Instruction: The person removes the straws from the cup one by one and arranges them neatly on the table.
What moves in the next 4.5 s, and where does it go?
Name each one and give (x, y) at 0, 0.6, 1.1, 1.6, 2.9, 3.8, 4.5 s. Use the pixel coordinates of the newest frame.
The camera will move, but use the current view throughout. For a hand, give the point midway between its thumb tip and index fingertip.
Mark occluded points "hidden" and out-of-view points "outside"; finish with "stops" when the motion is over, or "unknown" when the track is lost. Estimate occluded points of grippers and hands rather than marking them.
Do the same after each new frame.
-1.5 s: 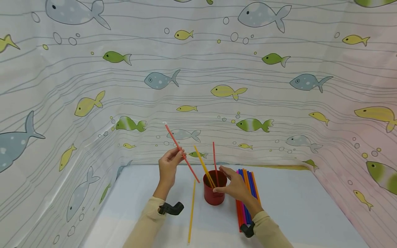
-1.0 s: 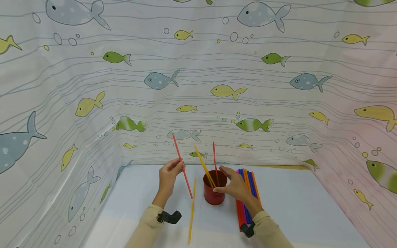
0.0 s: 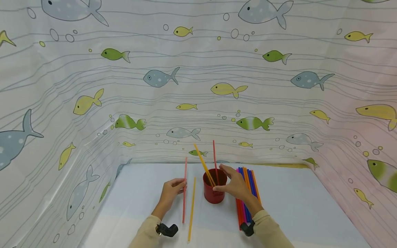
red straw: (185, 189) (186, 198) (185, 202) (187, 204) (190, 206) stops
left hand: (182, 182) (183, 190) (183, 194) (185, 196) (187, 187) (198, 168) (200, 166)

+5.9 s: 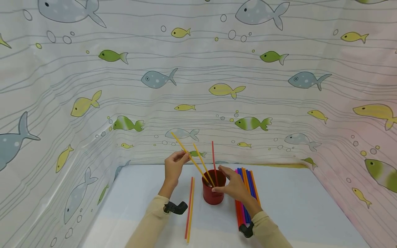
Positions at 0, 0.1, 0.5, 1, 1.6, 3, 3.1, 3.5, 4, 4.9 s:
yellow straw: (190, 158) (188, 157) (180, 155) (182, 176) (183, 188) (185, 200) (185, 200) (186, 202) stops
left hand: (184, 154) (181, 152) (175, 152) (178, 168) (181, 180) (183, 191) (183, 191) (184, 193) stops

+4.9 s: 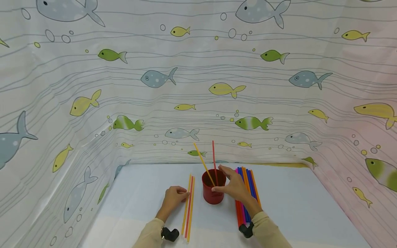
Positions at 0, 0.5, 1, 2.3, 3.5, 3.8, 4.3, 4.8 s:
yellow straw: (206, 168) (206, 168) (206, 168) (206, 168) (204, 167) (200, 162) (192, 156) (182, 155)
left hand: (184, 194) (185, 185) (190, 176) (200, 165) (200, 162) (195, 159) (186, 151) (174, 149)

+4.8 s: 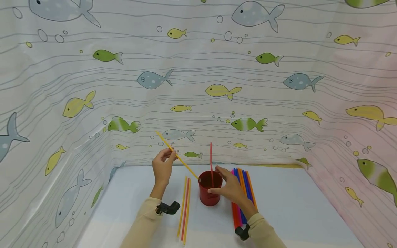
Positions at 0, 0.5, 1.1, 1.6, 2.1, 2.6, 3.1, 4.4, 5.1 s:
yellow straw: (178, 156) (172, 164) (173, 180) (176, 191) (178, 197) (180, 200) (181, 203) stops
left hand: (171, 151) (166, 156) (168, 170) (173, 180) (176, 187) (178, 190) (179, 191) (183, 176) (199, 166)

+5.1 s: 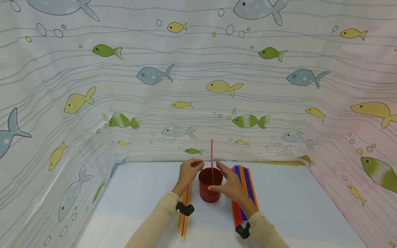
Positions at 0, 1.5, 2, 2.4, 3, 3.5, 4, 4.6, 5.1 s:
red straw: (212, 165) (210, 163) (206, 159) (199, 153) (188, 150) (178, 154) (177, 173) (176, 191) (177, 198)
left hand: (200, 163) (206, 159) (201, 152) (193, 144) (181, 143) (172, 146) (174, 163) (173, 180) (175, 186)

